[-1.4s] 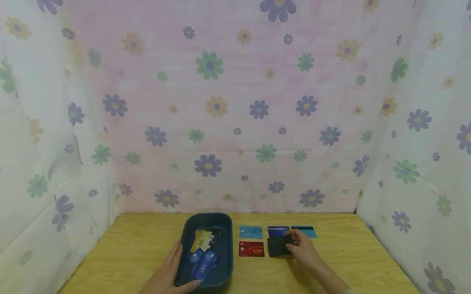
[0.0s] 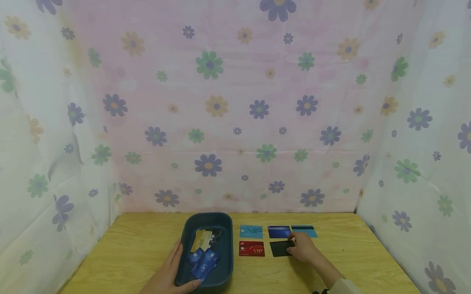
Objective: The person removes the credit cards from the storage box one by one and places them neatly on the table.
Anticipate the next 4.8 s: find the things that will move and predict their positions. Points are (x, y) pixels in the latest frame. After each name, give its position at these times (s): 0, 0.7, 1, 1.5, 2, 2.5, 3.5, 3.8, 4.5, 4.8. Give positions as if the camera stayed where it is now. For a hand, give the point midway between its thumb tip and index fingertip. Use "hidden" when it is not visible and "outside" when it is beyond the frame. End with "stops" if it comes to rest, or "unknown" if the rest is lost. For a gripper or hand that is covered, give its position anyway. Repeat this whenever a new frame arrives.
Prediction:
right hand: (282, 245) (284, 243) (281, 238) (273, 234) (260, 236) (241, 242) (215, 249) (208, 249) (194, 253) (193, 256)

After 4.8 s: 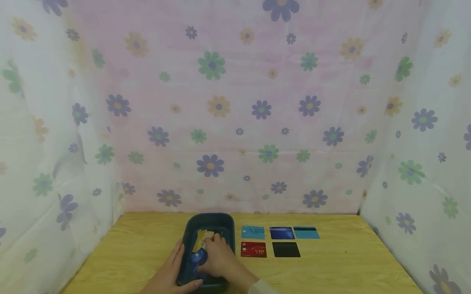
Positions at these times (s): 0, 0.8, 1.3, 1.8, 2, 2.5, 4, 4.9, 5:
blue VIP card: (199, 268) (198, 267) (200, 263) (200, 263) (205, 265) (210, 267) (229, 254) (244, 250) (245, 250)
right hand: (195, 256) (198, 262) (198, 253) (198, 256) (202, 259) (206, 258) (231, 244) (246, 243) (247, 242)

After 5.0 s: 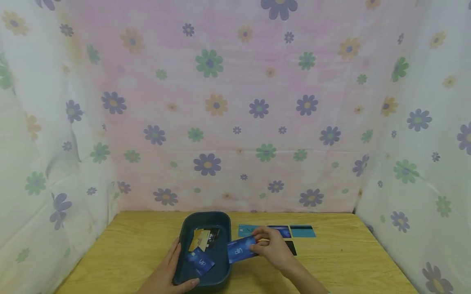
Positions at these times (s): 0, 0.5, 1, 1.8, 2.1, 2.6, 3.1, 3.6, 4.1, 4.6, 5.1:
blue VIP card: (242, 249) (252, 247) (267, 250) (293, 252) (301, 250) (307, 248) stops
right hand: (244, 242) (255, 238) (271, 243) (296, 244) (304, 243) (311, 241) (313, 241) (311, 241) stops

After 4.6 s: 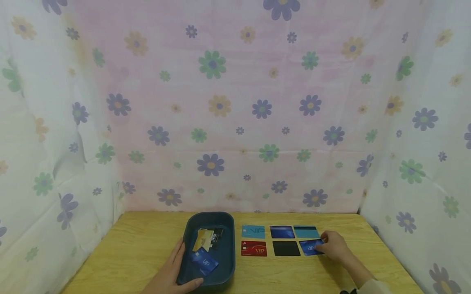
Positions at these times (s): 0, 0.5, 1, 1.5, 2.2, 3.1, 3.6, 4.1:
right hand: (314, 244) (314, 245) (314, 242) (305, 241) (281, 246) (239, 253) (215, 258) (204, 259)

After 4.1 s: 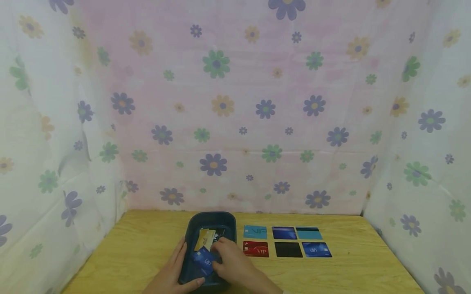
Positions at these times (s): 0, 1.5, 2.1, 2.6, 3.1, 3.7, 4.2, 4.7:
blue VIP card: (205, 261) (201, 257) (204, 253) (204, 252) (204, 251) (210, 249) (222, 247) (232, 247)
right hand: (205, 259) (202, 259) (200, 245) (202, 245) (202, 244) (211, 241) (222, 240) (232, 241)

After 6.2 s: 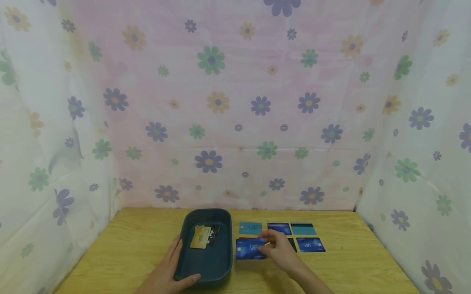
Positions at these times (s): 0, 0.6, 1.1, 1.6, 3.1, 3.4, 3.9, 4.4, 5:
blue VIP card: (251, 248) (253, 260) (253, 264) (253, 264) (251, 267) stops
right hand: (252, 244) (255, 255) (255, 259) (253, 261) (252, 262) (253, 262) (245, 252) (221, 241) (200, 222)

